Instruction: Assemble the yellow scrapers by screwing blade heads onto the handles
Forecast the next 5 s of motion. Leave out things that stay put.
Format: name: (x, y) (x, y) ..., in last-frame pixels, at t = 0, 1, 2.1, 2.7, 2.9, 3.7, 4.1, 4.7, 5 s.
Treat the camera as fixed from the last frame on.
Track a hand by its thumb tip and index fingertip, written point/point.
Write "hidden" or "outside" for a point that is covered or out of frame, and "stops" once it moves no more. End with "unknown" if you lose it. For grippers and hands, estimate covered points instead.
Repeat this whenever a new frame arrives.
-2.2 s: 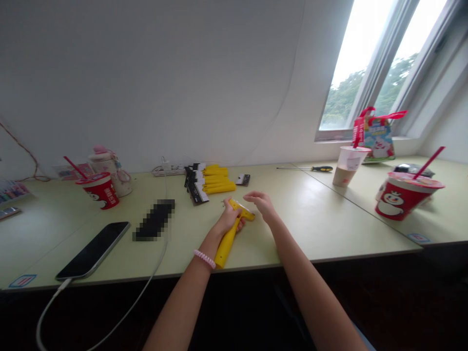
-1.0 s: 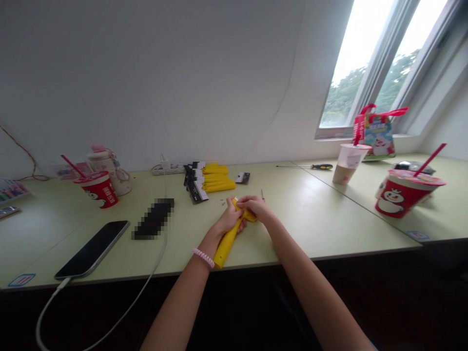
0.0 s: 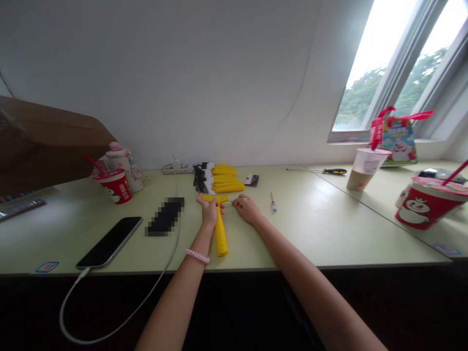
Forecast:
yellow scraper: (219, 223) (222, 230) (222, 231) (221, 232) (222, 232) (226, 232) (226, 233) (222, 224) (217, 204)
left hand: (217, 199)/(206, 193) (230, 203)/(220, 194) (230, 204)/(221, 194) (232, 205)/(223, 195) (233, 205)/(226, 195) (234, 206)/(228, 193) (236, 223)/(243, 209) (231, 210)/(237, 198) (223, 190)/(215, 181)
right hand: (236, 204)/(231, 204) (234, 205)/(233, 206) (236, 206)/(236, 200) (237, 209)/(233, 204) (238, 209)/(235, 203) (240, 205)/(242, 205) (240, 204)/(241, 204) (245, 191)/(241, 197) (235, 203)/(233, 199)

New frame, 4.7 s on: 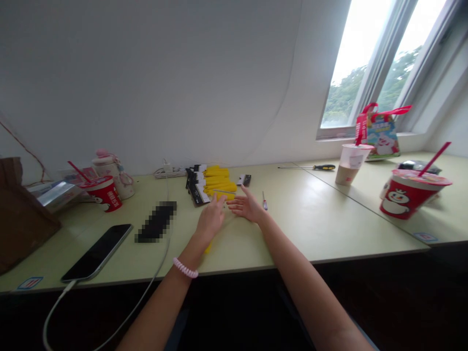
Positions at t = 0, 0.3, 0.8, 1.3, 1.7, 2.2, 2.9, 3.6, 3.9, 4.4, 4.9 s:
yellow scraper: (214, 226) (209, 206) (206, 210) (207, 214) (207, 214) (208, 217) (207, 213) (209, 215) stops
small screwdriver with clear and red handle: (264, 201) (264, 201) (264, 201) (264, 201) (264, 201) (264, 201) (265, 199) (245, 197) stops
left hand: (222, 212)/(228, 199) (214, 192)/(206, 184) (211, 198)/(206, 190) (215, 203)/(214, 193) (217, 204)/(217, 193) (220, 207)/(220, 193) (215, 202)/(211, 194) (218, 205)/(214, 195) stops
right hand: (236, 192)/(232, 198) (228, 204)/(225, 200) (225, 200)/(223, 203) (235, 193)/(234, 193) (230, 198)/(228, 199) (232, 202)/(231, 202) (264, 201)/(268, 202) (247, 196)/(244, 197) stops

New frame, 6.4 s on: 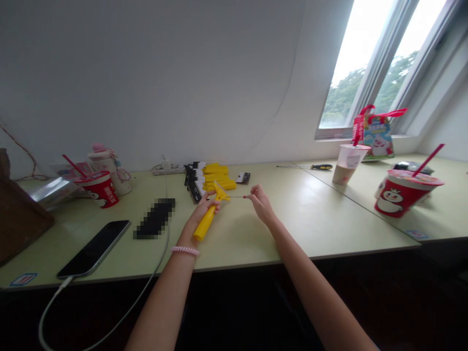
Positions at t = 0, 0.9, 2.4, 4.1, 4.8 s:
yellow scraper: (209, 214) (208, 213) (211, 216) (206, 208) (200, 207)
small screwdriver with clear and red handle: (245, 197) (244, 198) (246, 199) (256, 203) (256, 203)
left hand: (219, 203)/(216, 192) (219, 204)/(215, 192) (222, 205)/(219, 194) (210, 195)/(206, 187) (203, 193)/(198, 185)
right hand: (250, 192)/(251, 194) (247, 194)/(249, 196) (247, 195)/(246, 200) (204, 172)/(198, 165) (213, 204)/(212, 206)

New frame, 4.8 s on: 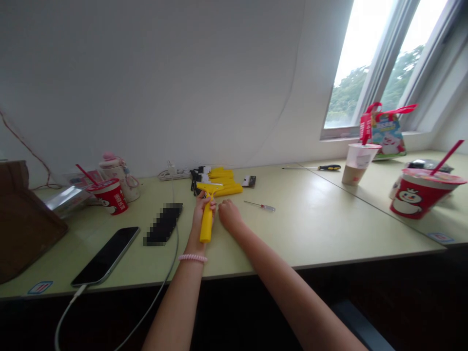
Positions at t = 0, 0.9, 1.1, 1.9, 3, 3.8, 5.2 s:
yellow scraper: (208, 213) (220, 223) (219, 224) (218, 219) (218, 221) stops
small screwdriver with clear and red handle: (262, 206) (262, 206) (262, 206) (261, 205) (250, 197) (252, 201) (252, 200)
left hand: (211, 198)/(205, 190) (232, 213)/(233, 200) (232, 213)/(233, 200) (228, 207)/(224, 197) (228, 210)/(226, 197) (230, 211)/(228, 199) (232, 212)/(229, 200)
right hand: (220, 208)/(219, 211) (236, 196)/(235, 198) (235, 196)/(236, 199) (264, 206)/(266, 203) (254, 198)/(253, 198) (255, 197)/(259, 207) (256, 198)/(259, 199)

